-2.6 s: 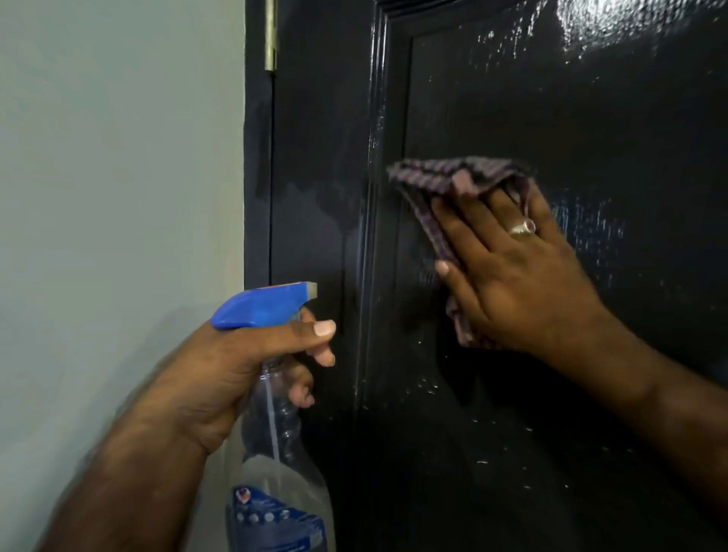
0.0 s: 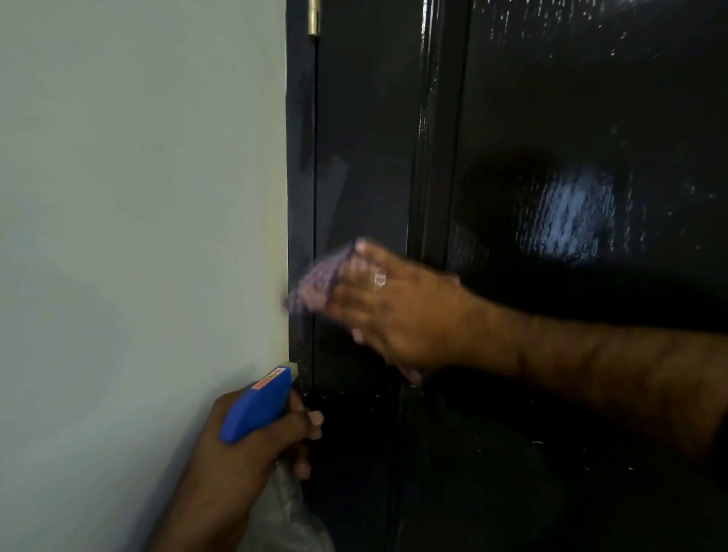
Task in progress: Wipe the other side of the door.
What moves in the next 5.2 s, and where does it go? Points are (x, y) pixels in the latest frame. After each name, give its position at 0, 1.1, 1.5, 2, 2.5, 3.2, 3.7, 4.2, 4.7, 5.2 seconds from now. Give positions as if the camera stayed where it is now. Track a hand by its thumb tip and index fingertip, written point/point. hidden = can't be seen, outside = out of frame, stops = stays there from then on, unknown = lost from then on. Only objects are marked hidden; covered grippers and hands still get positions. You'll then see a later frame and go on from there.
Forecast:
clear spray bottle with blue head: (281, 495) (278, 547) (278, 549) (382, 531) (505, 549) hidden hidden outside outside outside
purple checkered cloth: (347, 294) (322, 352) (366, 396) (628, 351) outside hidden hidden outside outside outside
left hand: (315, 423)/(297, 422) (316, 454)/(306, 460) (327, 450)/(309, 464) (442, 455)/(420, 456) (569, 482)/(541, 486) unknown
right hand: (349, 294)/(317, 246) (332, 404)/(296, 369) (402, 448)/(356, 401) (547, 421)/(558, 366) (706, 401)/outside unknown

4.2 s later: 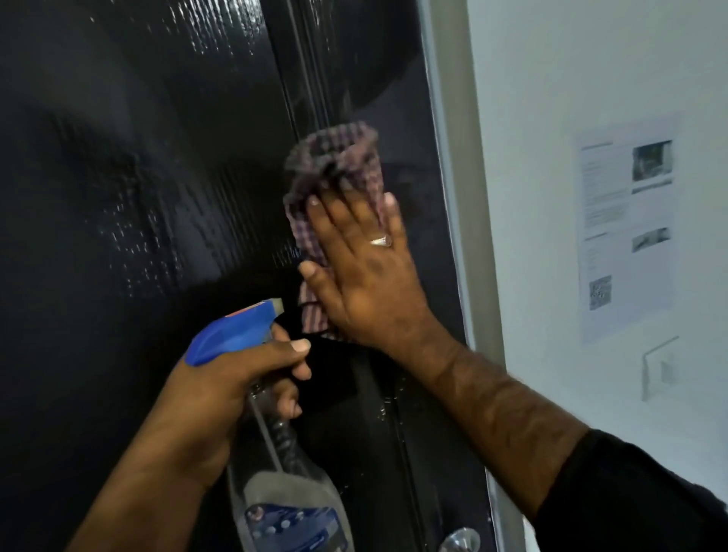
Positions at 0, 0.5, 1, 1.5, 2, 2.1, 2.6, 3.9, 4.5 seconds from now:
clear spray bottle with blue head: (271, 444) (280, 367) (283, 375) (324, 513) (314, 521) (302, 528) (307, 516) (251, 516) outside
purple checkered cloth: (336, 205) (366, 87) (372, 97) (390, 264) (393, 375) (419, 351) (391, 332) hidden (423, 456)
left hand: (311, 351)/(293, 354) (313, 258)/(301, 262) (332, 305)/(309, 305) (380, 445)/(352, 463) (373, 454)/(346, 462) (368, 455)/(341, 463) (352, 445)/(335, 448) (275, 423)/(273, 426) (304, 523)/(283, 521)
right hand: (328, 238)/(350, 184) (325, 130)/(358, 68) (337, 169)/(360, 109) (367, 311)/(373, 262) (392, 401)/(389, 368) (407, 374)/(403, 349) (377, 349)/(378, 317) unknown

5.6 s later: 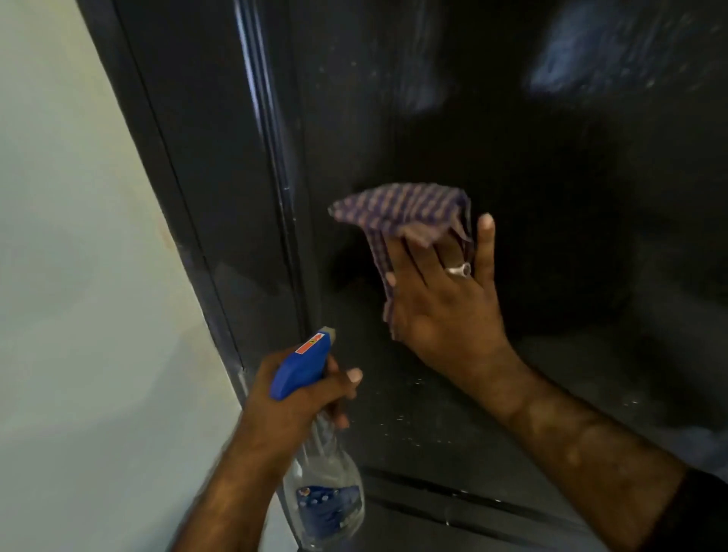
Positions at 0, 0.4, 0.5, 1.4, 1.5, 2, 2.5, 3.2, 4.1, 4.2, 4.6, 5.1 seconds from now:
clear spray bottle with blue head: (318, 444) (239, 436) (231, 432) (216, 497) (218, 506) (239, 514) (312, 518) (307, 500) (280, 518) (276, 524) (253, 530) (246, 526)
purple checkered cloth: (407, 230) (326, 299) (307, 221) (228, 286) (262, 360) (279, 380) (377, 377) (512, 351) (304, 361) (292, 393) (277, 409) (270, 402)
left hand: (358, 384)/(330, 387) (272, 375)/(266, 371) (260, 370)/(258, 369) (230, 431)/(223, 443) (228, 445)/(224, 450) (249, 455)/(245, 458) (329, 453)/(327, 463) (326, 455)/(320, 456) (300, 479)/(292, 479) (296, 482)/(290, 485) (274, 488)/(264, 492) (263, 480)/(258, 486)
right hand: (392, 284)/(393, 222) (341, 309)/(314, 268) (315, 258)/(307, 207) (245, 338)/(225, 296) (271, 382)/(249, 350) (278, 394)/(253, 360) (376, 387)/(356, 354) (453, 365)/(492, 323) (307, 397)/(296, 365) (314, 419)/(295, 393) (297, 432)/(279, 406) (286, 432)/(268, 401)

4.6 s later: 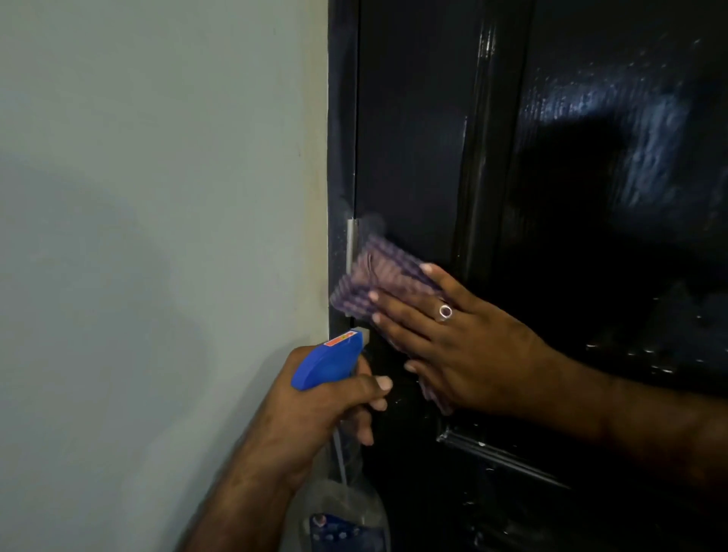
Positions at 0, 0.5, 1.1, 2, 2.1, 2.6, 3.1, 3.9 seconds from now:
clear spray bottle with blue head: (339, 459) (325, 451) (333, 482) (357, 541) outside outside outside outside
purple checkered cloth: (389, 296) (377, 293) (439, 261) (468, 354) (469, 410) (455, 409) (402, 365) (451, 445)
left hand: (388, 384)/(365, 397) (369, 370)/(356, 382) (385, 414)/(362, 424) (404, 478)/(379, 478) (408, 487)/(379, 479) (422, 511)/(394, 501) (365, 496)/(343, 507) (397, 547)/(383, 551)
right hand: (415, 343)/(393, 293) (393, 350)/(374, 291) (448, 294)/(432, 246) (487, 419)/(465, 370) (497, 423)/(467, 389) (476, 424)/(450, 384) (420, 391)/(397, 349) (459, 532)/(442, 460)

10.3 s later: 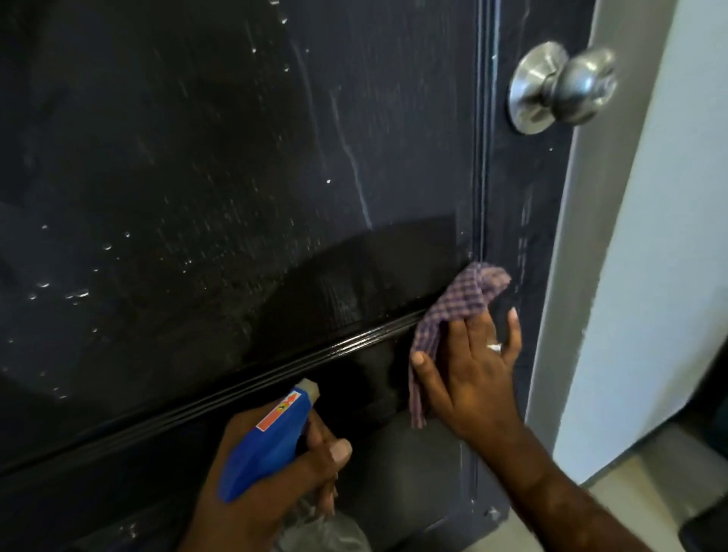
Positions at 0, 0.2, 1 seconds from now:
clear spray bottle with blue head: hidden (366, 474) (391, 444)
purple checkered cloth: hidden (477, 277) (478, 222)

